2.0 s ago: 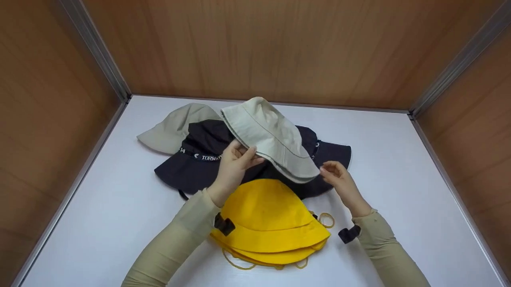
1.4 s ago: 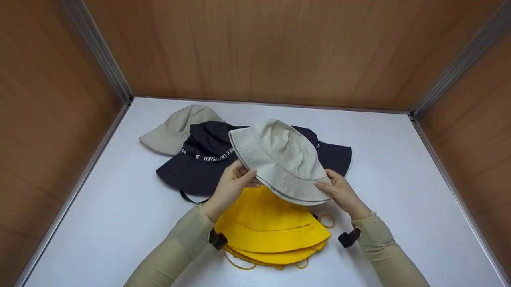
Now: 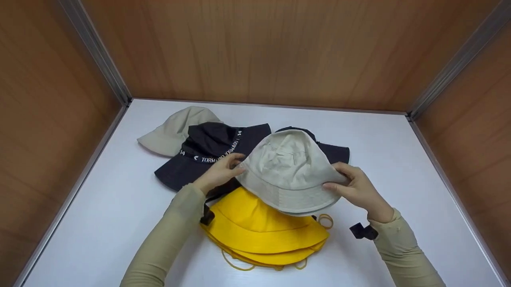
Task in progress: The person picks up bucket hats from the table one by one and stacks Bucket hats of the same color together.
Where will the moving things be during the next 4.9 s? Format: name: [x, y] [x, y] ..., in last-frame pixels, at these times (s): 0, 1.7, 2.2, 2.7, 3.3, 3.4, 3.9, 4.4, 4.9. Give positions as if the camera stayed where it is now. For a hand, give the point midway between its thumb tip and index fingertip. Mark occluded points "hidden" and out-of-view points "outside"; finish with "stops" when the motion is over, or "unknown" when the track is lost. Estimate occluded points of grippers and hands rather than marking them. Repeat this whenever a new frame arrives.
beige bucket hat: [291, 171] [376, 218] [382, 218] [380, 219] [377, 215] stops
left hand: [242, 163] [331, 212] [337, 224] [334, 226] [315, 216] [307, 219] [277, 224] [262, 232] [243, 236]
right hand: [320, 180] [406, 215] unknown

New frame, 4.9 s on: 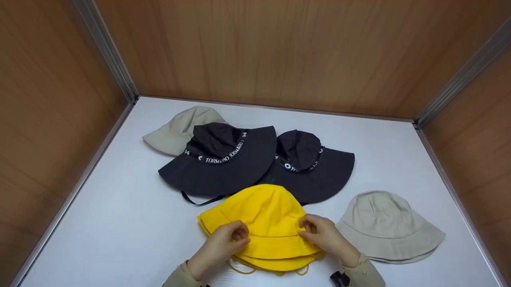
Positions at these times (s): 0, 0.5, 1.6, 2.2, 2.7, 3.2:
left hand: [245, 239] [188, 185] [161, 145] [160, 147] [169, 146] [166, 140]

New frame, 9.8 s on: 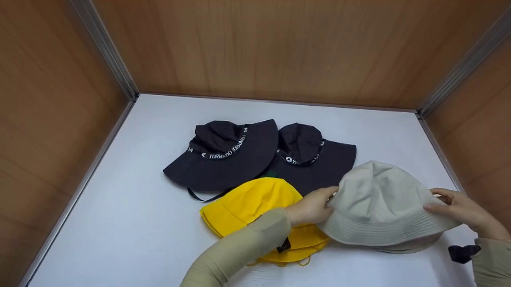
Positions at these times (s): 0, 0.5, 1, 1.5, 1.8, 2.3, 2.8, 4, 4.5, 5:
beige bucket hat with pink lining: [382, 204] [392, 215] [386, 218] [389, 217] [398, 216] [393, 218] [391, 219] [396, 218] stops
left hand: [333, 199] [345, 204] [337, 206] [340, 209] [348, 209] [343, 213] [340, 213] [264, 218] [242, 205] [216, 182]
right hand: [418, 202] [430, 211] [417, 216] [425, 214] [438, 213] [432, 214] [428, 214] [319, 218] [304, 221] [304, 222]

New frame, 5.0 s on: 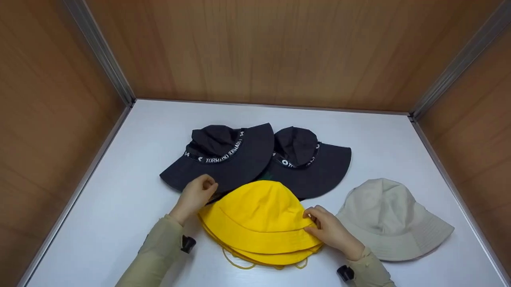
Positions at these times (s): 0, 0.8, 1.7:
left hand: [213, 186] [166, 172] [166, 170]

